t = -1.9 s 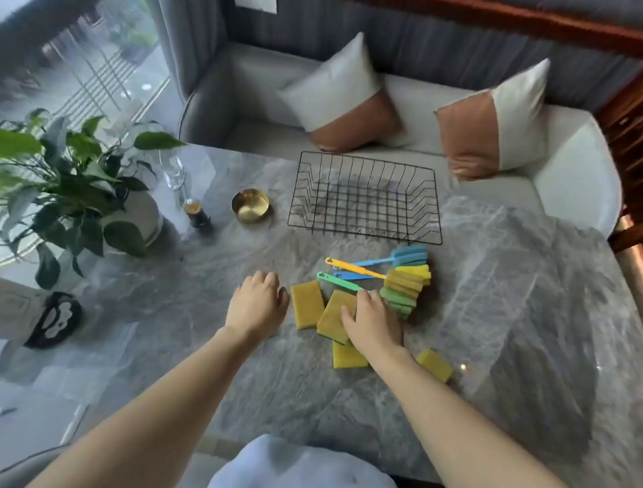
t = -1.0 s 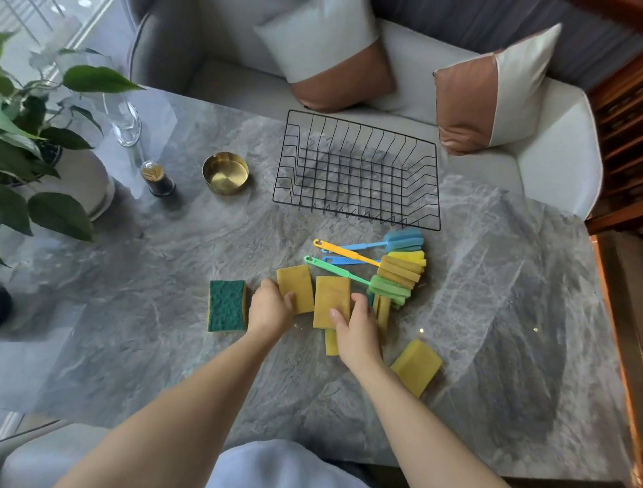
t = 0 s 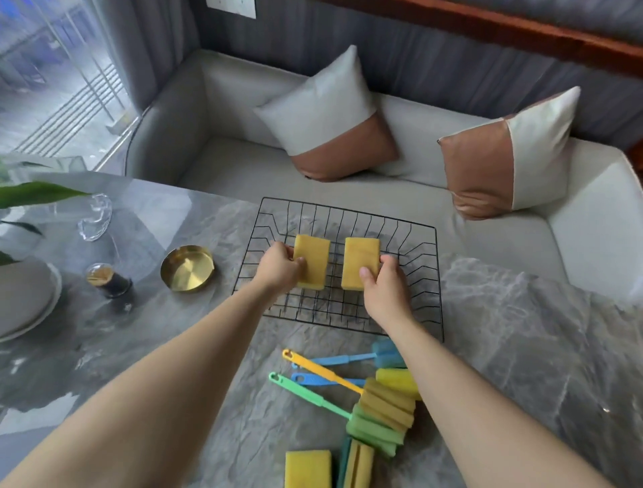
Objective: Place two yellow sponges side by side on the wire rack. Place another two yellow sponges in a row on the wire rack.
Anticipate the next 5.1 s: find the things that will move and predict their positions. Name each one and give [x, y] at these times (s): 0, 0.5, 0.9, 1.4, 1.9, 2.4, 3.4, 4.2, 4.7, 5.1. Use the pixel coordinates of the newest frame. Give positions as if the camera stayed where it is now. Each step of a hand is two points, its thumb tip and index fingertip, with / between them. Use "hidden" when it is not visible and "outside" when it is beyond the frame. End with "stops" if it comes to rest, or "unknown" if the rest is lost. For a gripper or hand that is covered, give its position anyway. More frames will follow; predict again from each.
yellow sponge: [311, 262] [315, 253] [307, 249] [287, 244] stops
yellow sponge: [361, 264] [347, 260] [341, 257] [320, 250] [318, 242] stops
yellow sponge: [308, 471] [308, 471] [308, 471] [308, 471] [308, 471] [311, 463] [288, 461] [360, 258] [356, 253] [350, 252]
yellow sponge: outside outside outside outside outside outside outside [423, 278] [401, 253] [386, 254]
left hand: [301, 257]/[293, 255] [301, 249]/[296, 250] [280, 273]/[260, 236] [284, 273]/[258, 240] [252, 341]/[243, 319] outside outside/[264, 480] [355, 260]/[342, 252] [336, 254]/[339, 239] [350, 260]/[350, 237]
right hand: [366, 267]/[379, 260] [350, 262]/[361, 259] [343, 259]/[356, 257] [320, 251]/[333, 251] [362, 345]/[368, 348] outside outside [430, 280]/[442, 279] [410, 252]/[422, 250] [394, 262]/[405, 252]

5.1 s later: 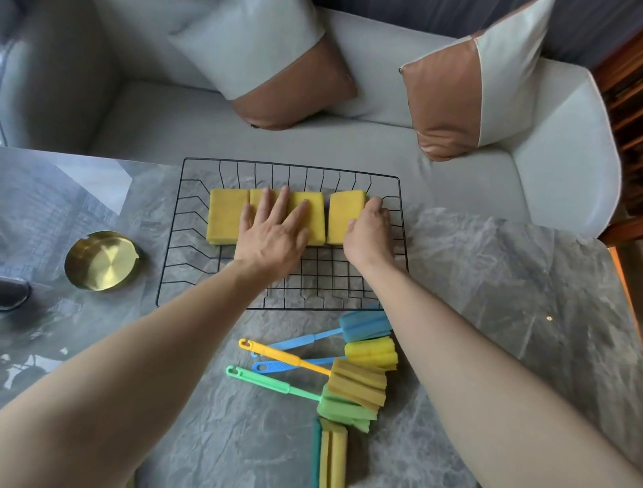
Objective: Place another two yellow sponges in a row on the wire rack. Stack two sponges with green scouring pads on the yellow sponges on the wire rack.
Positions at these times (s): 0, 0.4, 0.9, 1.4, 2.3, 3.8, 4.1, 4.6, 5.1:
yellow sponge with green scouring pad: hidden hidden hidden hidden hidden [165, 461] [173, 461] [184, 289] [226, 195]
yellow sponge with green scouring pad: [330, 454] [330, 454] [330, 454] [330, 454] [330, 454] [281, 445] [268, 453] [301, 317] [282, 200]
left hand: [306, 228]/[304, 199] [306, 229]/[300, 198] [304, 229]/[300, 198] [303, 228]/[300, 197] [103, 448]/[93, 420] [160, 482]/[139, 445] [164, 470]/[147, 460] [174, 292]/[157, 286] [213, 191]/[211, 195]
right hand: [357, 224]/[368, 211] [350, 238]/[364, 221] [334, 241]/[364, 211] [332, 245]/[357, 208] [339, 444]/[342, 430] [272, 462]/[297, 463] [266, 467]/[284, 467] [304, 329]/[318, 330] [290, 196]/[301, 201]

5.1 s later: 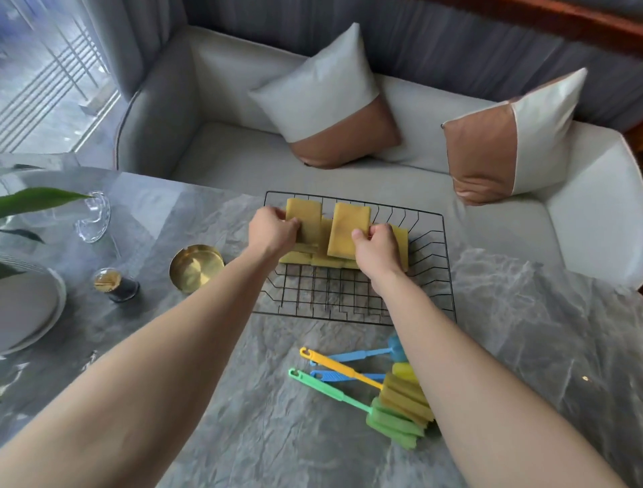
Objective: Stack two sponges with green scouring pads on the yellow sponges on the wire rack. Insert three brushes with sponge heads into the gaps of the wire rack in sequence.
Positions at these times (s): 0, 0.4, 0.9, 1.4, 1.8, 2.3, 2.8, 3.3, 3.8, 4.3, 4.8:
yellow sponge with green scouring pad: [349, 230] [335, 232] [329, 232] [327, 228] [332, 235] stops
orange-handled sponge brush: [372, 382] [372, 382] [372, 382] [372, 382] [372, 382] [372, 382] [391, 384] [428, 360] [376, 283] [378, 280] [398, 292]
green sponge brush: [360, 405] [360, 405] [360, 405] [360, 405] [360, 405] [360, 405] [362, 404] [360, 399] [340, 388] [342, 317] [343, 300]
black wire rack: [353, 260] [353, 260] [353, 260] [353, 260] [353, 260] [353, 260] [353, 260] [353, 260] [353, 260] [353, 260] [361, 272]
left hand: [295, 219]/[291, 222] [283, 224]/[282, 224] [286, 232]/[279, 213] [296, 239]/[275, 212] [294, 250]/[274, 217] [346, 418]/[340, 397] [398, 459]/[399, 420] [398, 424]/[404, 398] [380, 398]/[392, 371] [381, 324]/[391, 301] [386, 310]/[392, 291]
right hand: [358, 228]/[364, 232] [345, 228]/[350, 233] [326, 242]/[348, 223] [318, 248]/[340, 218] [327, 258]/[352, 227] [410, 415]/[424, 396] [433, 416]/[440, 390] [475, 383]/[476, 358] [410, 292]/[412, 274] [407, 288]/[415, 279] [410, 308]/[422, 298]

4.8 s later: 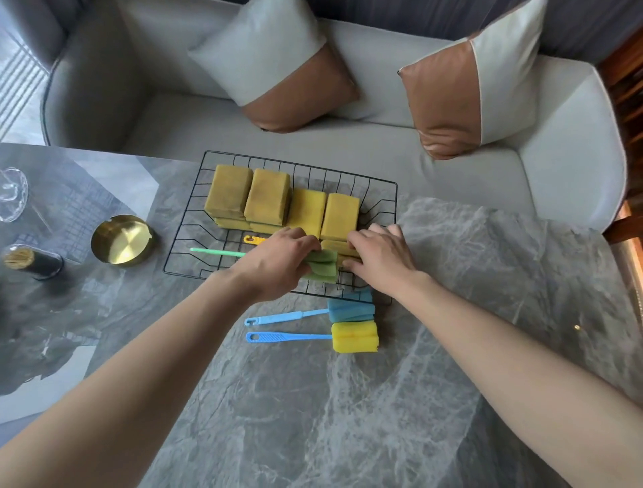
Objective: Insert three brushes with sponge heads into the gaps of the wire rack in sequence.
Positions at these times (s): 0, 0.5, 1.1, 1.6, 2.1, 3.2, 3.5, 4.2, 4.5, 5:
orange-handled sponge brush: [321, 244] [307, 247] [298, 256] stops
green sponge brush: [271, 259] [296, 262] [304, 270] [305, 273] [305, 286] stops
blue-handled brush with yellow sponge head: [318, 336] [318, 336] [318, 336] [318, 336] [318, 336] [268, 372] [251, 370] [243, 328] [262, 289] [296, 270]
blue sponge brush: [315, 313] [315, 313] [315, 313] [315, 313] [315, 313] [316, 313] [315, 325] [314, 253] [309, 234] [321, 247]
left hand: [310, 265]/[318, 244] [325, 270]/[335, 251] [337, 284]/[330, 243] [333, 271]/[325, 237] [321, 354]/[317, 335] [295, 375]/[298, 354] [280, 372]/[286, 351] [278, 331]/[288, 309] [297, 290]/[305, 268] [331, 269]/[334, 250]
right hand: [344, 262]/[356, 251] [352, 255]/[354, 243] [347, 270]/[348, 243] [348, 273]/[349, 243] [382, 352]/[382, 340] [348, 335]/[353, 301] [343, 348]/[346, 325] [355, 270]/[356, 256] [341, 244]/[346, 233] [353, 255]/[350, 247]

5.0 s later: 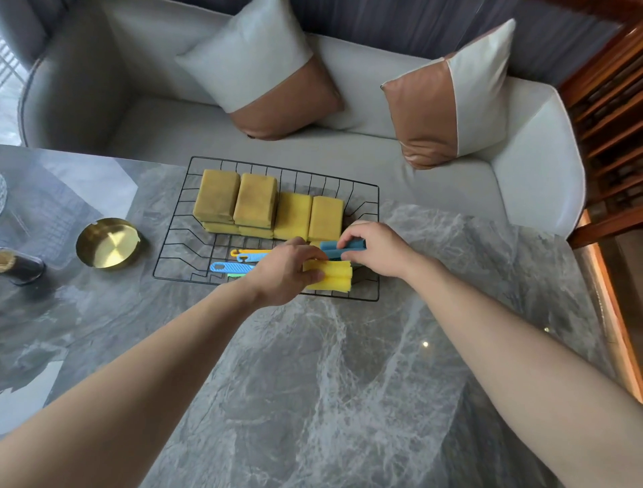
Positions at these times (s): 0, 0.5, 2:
blue-handled brush with yellow sponge head: [287, 273] [302, 274] [306, 277]
left hand: [322, 271]/[324, 253] [336, 280]/[338, 263] [320, 269]/[308, 224]
right hand: [342, 258]/[340, 250] [350, 261]/[344, 247] [341, 270]/[343, 233]

